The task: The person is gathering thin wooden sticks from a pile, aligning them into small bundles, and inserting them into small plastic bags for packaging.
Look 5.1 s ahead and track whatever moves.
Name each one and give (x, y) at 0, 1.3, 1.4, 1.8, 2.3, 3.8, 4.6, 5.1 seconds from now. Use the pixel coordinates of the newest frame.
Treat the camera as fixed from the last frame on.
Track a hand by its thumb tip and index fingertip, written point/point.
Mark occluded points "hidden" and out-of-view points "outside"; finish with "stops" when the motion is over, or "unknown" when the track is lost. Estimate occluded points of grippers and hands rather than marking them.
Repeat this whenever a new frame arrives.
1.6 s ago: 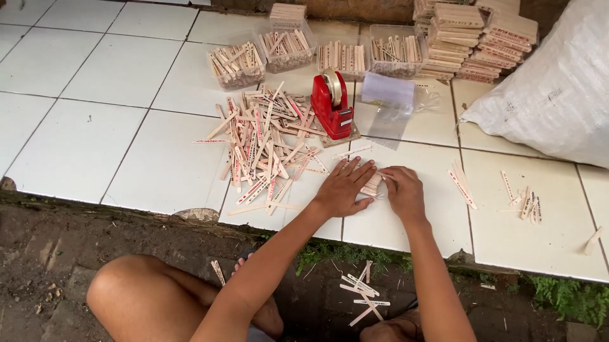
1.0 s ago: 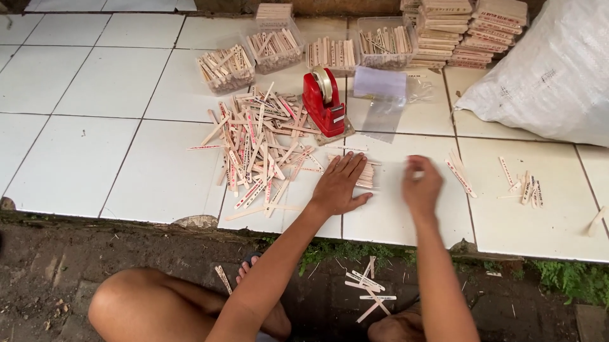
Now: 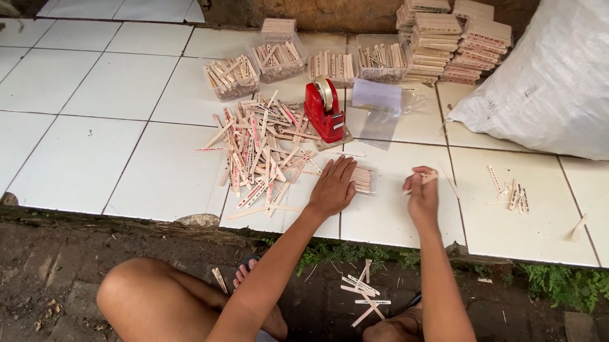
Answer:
few printed wooden sticks: (423, 180) (390, 197) (392, 194) (383, 185) (377, 191) hidden hidden hidden
left hand: (353, 183)/(355, 163) (356, 188)/(357, 165) (356, 188)/(357, 164) (356, 188)/(357, 165) (355, 189)/(358, 166) (362, 195)/(352, 160) (364, 196)/(354, 162) (344, 186)/(340, 158)
right hand: (418, 174)/(415, 169) (396, 200)/(398, 199) (402, 198)/(402, 198) (391, 188)/(387, 186) (380, 194)/(377, 192) (371, 185)/(373, 173) (381, 151)/(380, 149) (347, 167)/(346, 148)

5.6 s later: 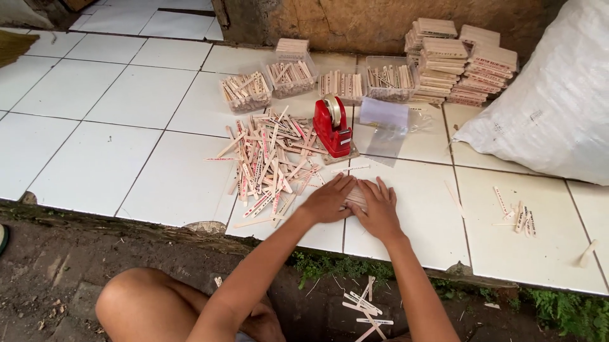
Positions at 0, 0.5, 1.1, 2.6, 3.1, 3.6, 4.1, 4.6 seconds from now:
clear plastic bag of wooden sticks: (356, 195) (378, 189) (388, 194) (403, 184) (403, 184) (403, 184) (407, 186) (412, 187)
small bunch of black-printed wooden sticks: hidden hidden hidden (406, 75) (408, 57) (420, 71) (408, 160) (437, 214)
left hand: (351, 213)/(353, 182) (349, 220)/(348, 192) (364, 200)/(360, 178) (394, 80)/(392, 83) (401, 63)/(396, 62) (395, 68)/(386, 65) (408, 162)/(410, 157) (395, 200)/(398, 184)
right hand: (351, 204)/(358, 181) (368, 208)/(387, 185) (382, 199)/(393, 183) (406, 91)/(410, 91) (409, 67)/(411, 74) (425, 69)/(416, 77) (424, 164)/(416, 160) (446, 221)/(441, 221)

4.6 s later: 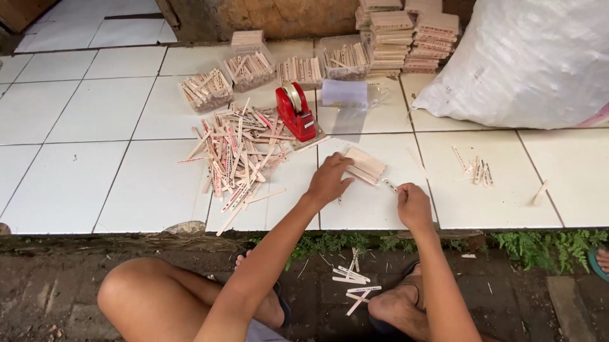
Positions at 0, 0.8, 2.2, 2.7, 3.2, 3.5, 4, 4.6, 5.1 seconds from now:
clear plastic bag of wooden sticks: (364, 165) (353, 184) (343, 186) (343, 186) (342, 187) (344, 187) (343, 183) (330, 177) (328, 175)
small bunch of black-printed wooden sticks: (392, 187) (368, 201) (354, 212) (368, 199) (356, 183) (362, 185) (362, 181) hidden hidden
left hand: (351, 179)/(352, 164) (355, 200)/(361, 185) (341, 182)/(340, 174) (344, 185)/(345, 174) (342, 184)/(343, 174) (343, 185)/(344, 174) (342, 187)/(347, 171) (327, 177)/(328, 163) (220, 173)/(206, 170)
right hand: (401, 192)/(397, 193) (378, 208)/(373, 199) (368, 223)/(365, 217) (383, 200)/(386, 214) (370, 190)/(371, 191) (368, 185)/(370, 189) (371, 187)/(368, 180) (377, 169)/(378, 161) (220, 158)/(238, 155)

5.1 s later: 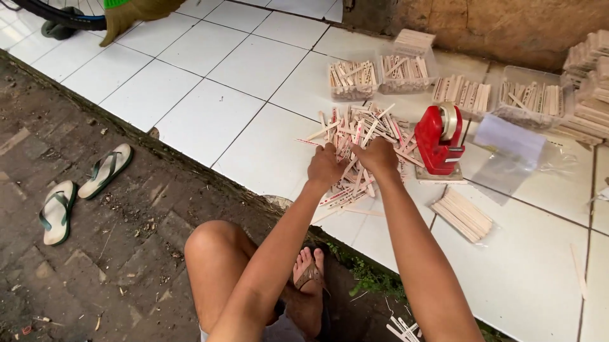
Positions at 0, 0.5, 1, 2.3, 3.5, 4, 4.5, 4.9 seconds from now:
handful of printed wooden sticks: (350, 148) (358, 137) (379, 107) (505, 177) (576, 256) (587, 273) stops
left hand: (345, 162)/(333, 153) (340, 151)/(332, 144) (393, 113)/(382, 118) (532, 205)/(528, 192) outside/(580, 267) outside/(602, 282) outside (581, 282)/(586, 266)
right hand: (352, 148)/(369, 151) (372, 140)/(375, 145) (382, 126)/(380, 126) (453, 184)/(468, 183) (561, 252)/(577, 262) (541, 258)/(560, 266) (529, 260)/(551, 265) (576, 273)/(565, 265)

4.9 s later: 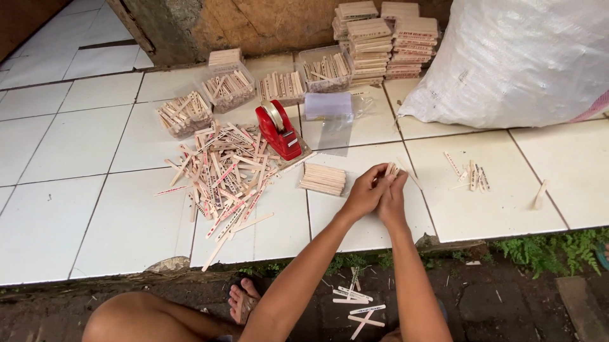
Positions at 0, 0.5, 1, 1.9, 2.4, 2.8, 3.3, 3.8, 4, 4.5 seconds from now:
handful of printed wooden sticks: (391, 172) (381, 172) (395, 176) (399, 184) stops
single thin wooden stick: hidden hidden (364, 171) (366, 196) (353, 191) (349, 189) (346, 191) (342, 193) (343, 192) (338, 188)
left hand: (392, 178)/(392, 166) (374, 167)/(382, 169) (361, 173)/(375, 168) (329, 177)/(332, 165) (333, 179)/(333, 165) (334, 181)/(332, 164) stops
right hand: (389, 173)/(385, 172) (377, 182)/(379, 178) (385, 180)/(401, 167) (371, 200)/(368, 197) (354, 194)/(349, 191) (353, 193)/(350, 190) (352, 194)/(351, 192) (348, 194)/(346, 194) (350, 191)/(350, 195) (347, 188)/(341, 187)

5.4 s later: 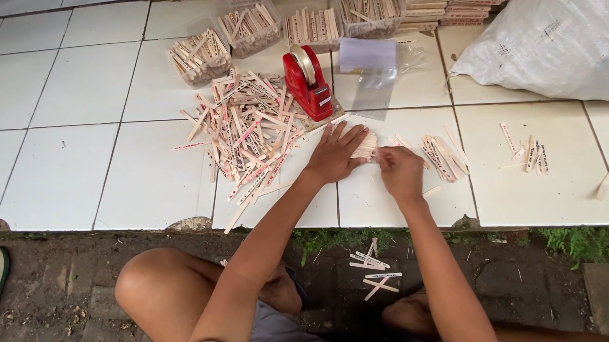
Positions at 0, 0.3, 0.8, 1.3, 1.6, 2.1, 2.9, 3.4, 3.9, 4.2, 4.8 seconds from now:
clear plastic bag of wooden sticks: (361, 144) (361, 143) (359, 142) (359, 143) (359, 145) (359, 148) (357, 145) (355, 146) (360, 157) (362, 159) (362, 168)
left hand: (366, 158)/(365, 133) (373, 168)/(364, 128) (375, 176)/(364, 127) (374, 179)/(363, 129) (374, 179)/(363, 132) (374, 183)/(364, 134) (378, 180)/(361, 130) (377, 179)/(356, 130) (364, 151)/(364, 139) (349, 142)/(357, 140) (343, 144)/(358, 151)
right hand: (378, 159)/(378, 153) (395, 159)/(398, 146) (389, 146)/(396, 134) (385, 134)/(393, 126) (390, 128)/(396, 124) (390, 124)/(399, 120) (386, 144)/(392, 131) (380, 153)/(389, 136) (383, 150)/(378, 125) (377, 152)/(378, 144) (373, 152)/(374, 160)

